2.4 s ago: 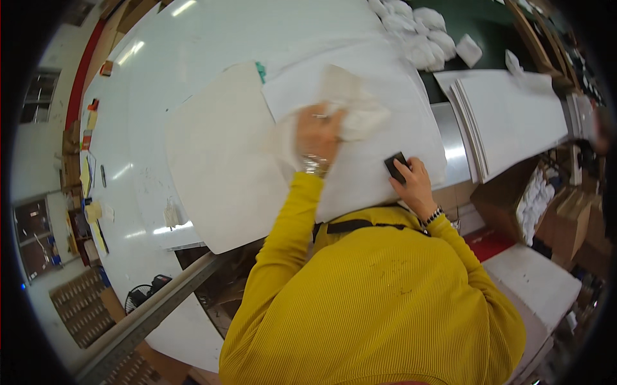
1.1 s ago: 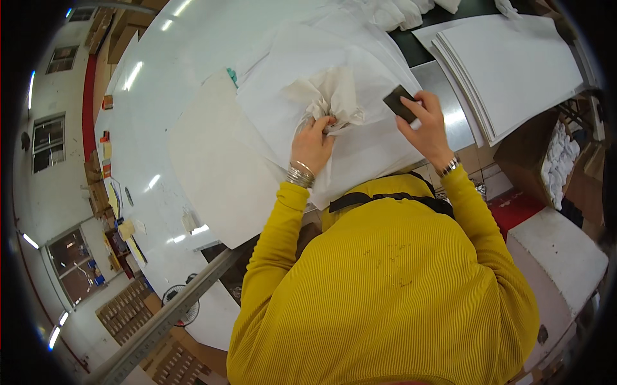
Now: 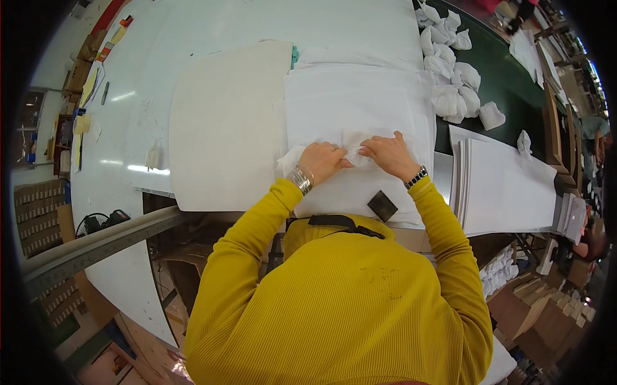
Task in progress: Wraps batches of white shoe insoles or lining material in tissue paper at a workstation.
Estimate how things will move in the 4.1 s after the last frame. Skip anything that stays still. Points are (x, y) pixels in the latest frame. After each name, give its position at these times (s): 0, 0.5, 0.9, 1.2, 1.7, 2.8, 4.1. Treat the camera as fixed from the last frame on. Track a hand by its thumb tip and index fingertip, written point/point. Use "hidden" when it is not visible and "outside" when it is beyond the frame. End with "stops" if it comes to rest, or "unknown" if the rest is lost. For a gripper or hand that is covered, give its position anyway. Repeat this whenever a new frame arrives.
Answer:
cream tissue paper bunch: (349, 146) (331, 135) hidden hidden hidden hidden hidden
white wrapping paper: (353, 154) (346, 135) (372, 109) (373, 90) (390, 184) (404, 128) (395, 159)
left hand: (349, 161)/(341, 149) (350, 154)/(350, 131) (348, 122)/(353, 108) (349, 111)/(349, 75) (385, 189)/(395, 180) (399, 120)/(402, 105) (378, 155)/(385, 147)
right hand: (363, 156)/(366, 144) (354, 135)/(356, 126) (388, 112)/(390, 99) (403, 168)/(411, 152) (406, 169)/(414, 158) (381, 153)/(383, 143) (377, 180)/(390, 149)

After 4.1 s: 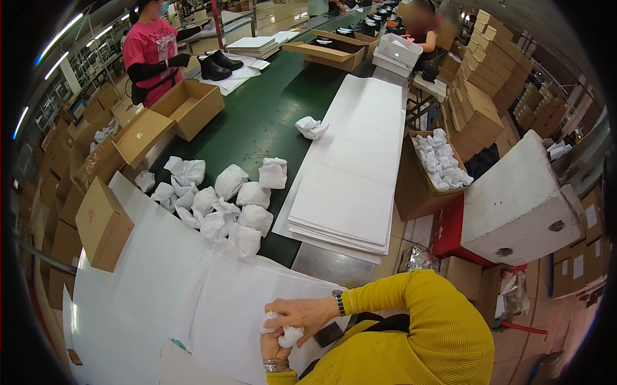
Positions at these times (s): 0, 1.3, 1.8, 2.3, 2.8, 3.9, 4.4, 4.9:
small black block: (329, 334) (329, 334) (324, 330) (199, 384) hidden (324, 329) (305, 321) (307, 321)
white wrapping paper: (282, 329) (263, 208) hidden hidden hidden hidden hidden hidden
cream tissue paper bunch: hidden outside outside outside outside (279, 321) (268, 330) (263, 325)
left hand: (280, 323)/(275, 311) (273, 334)/(258, 326) outside outside outside (301, 344)/(294, 332) (302, 343)/(283, 336) (296, 348)/(277, 333)
right hand: (298, 345)/(272, 332) (287, 242)/(283, 225) (334, 330)/(314, 316) outside/(206, 381) outside (328, 334)/(318, 325) (307, 329)/(299, 320) (310, 327)/(302, 318)

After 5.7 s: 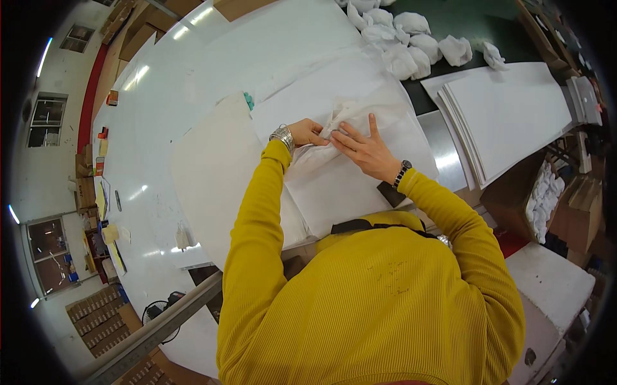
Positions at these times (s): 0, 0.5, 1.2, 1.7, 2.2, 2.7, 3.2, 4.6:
cream tissue paper bunch: (337, 123) (326, 150) hidden hidden hidden hidden hidden hidden
white wrapping paper: (342, 140) (329, 148) (314, 92) (323, 95) (374, 103) (360, 147) (352, 142) (359, 154)
left hand: (328, 145)/(328, 137) (324, 161)/(321, 146) (305, 93)/(300, 92) (326, 115)/(310, 93) (369, 137)/(372, 129) (371, 140)/(382, 128) (355, 105)/(367, 107) (348, 143)/(359, 128)
right hand: (356, 153)/(339, 143) (350, 151)/(332, 138) (331, 90)/(333, 80) (363, 129)/(369, 126) (394, 66)/(387, 62) (374, 122)/(365, 95) (376, 149)/(363, 122) (365, 180)/(366, 140)

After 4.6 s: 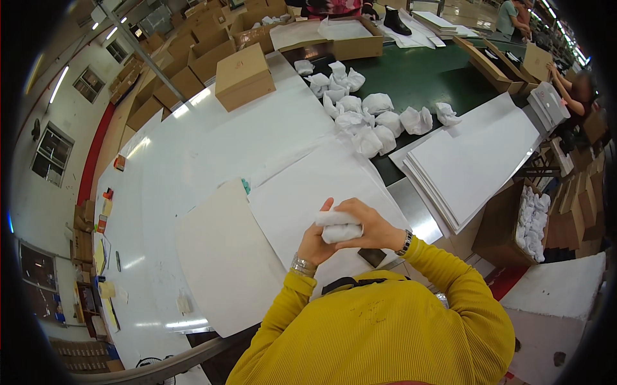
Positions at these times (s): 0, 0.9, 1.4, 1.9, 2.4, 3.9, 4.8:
small black block: (372, 255) (372, 255) (372, 249) (229, 217) (221, 227) (364, 243) hidden
white wrapping paper: (338, 226) (344, 146) (288, 125) stops
cream tissue paper bunch: (227, 258) (227, 258) (227, 258) (227, 258) (217, 269) (332, 223) (326, 202)
white wrapping paper: (318, 193) (318, 193) (318, 193) (318, 193) (318, 193) (318, 193) (335, 225)
left hand: (326, 216)/(335, 204) (325, 232)/(300, 213) (247, 273)/(225, 264) (246, 278)/(211, 277) (246, 281)/(215, 276) (330, 244)/(331, 228) (318, 218)/(318, 216)
right hand: (341, 243)/(337, 210) (386, 172)/(382, 169) (376, 257)/(373, 234) (235, 225)/(237, 215) (229, 235)/(230, 228) (365, 250)/(365, 238) (356, 252)/(349, 240)

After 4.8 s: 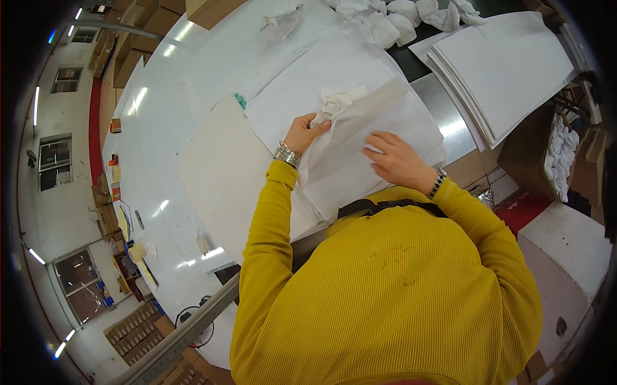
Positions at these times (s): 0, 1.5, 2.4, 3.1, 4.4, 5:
small black block: hidden (409, 155) (422, 161) (383, 153) stops
cream tissue paper bunch: (337, 103) (346, 116) (344, 107) (336, 109) hidden hidden
white wrapping paper: (352, 130) (349, 143) (356, 129) (344, 120) (325, 123) (319, 107)
left hand: (330, 123)/(330, 120) (345, 150)/(339, 119) (343, 121)/(339, 118) (338, 116)/(332, 110) (322, 139)/(317, 132) (319, 115)/(309, 102)
right hand: (379, 162)/(370, 148) (356, 142)/(357, 150) (422, 170)/(420, 140) (370, 127)/(343, 118) (344, 132)/(330, 113) (342, 114)/(323, 100)

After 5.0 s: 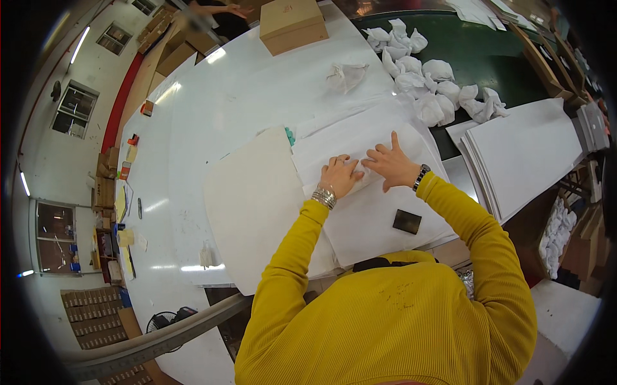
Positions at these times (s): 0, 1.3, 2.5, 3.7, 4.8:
small black block: (407, 221) (407, 221) (407, 221) (407, 221) (394, 213)
white wrapping paper: (362, 169) (376, 206) (396, 169) (420, 179) hidden
left hand: (360, 177)/(354, 162) (380, 186)/(386, 178) (380, 171)/(387, 149) (411, 164)/(417, 157) (311, 218)/(291, 203)
right hand: (380, 181)/(367, 164) (397, 171)/(386, 147) (397, 186)/(405, 143) (429, 158)/(422, 163) (391, 228)/(389, 205)

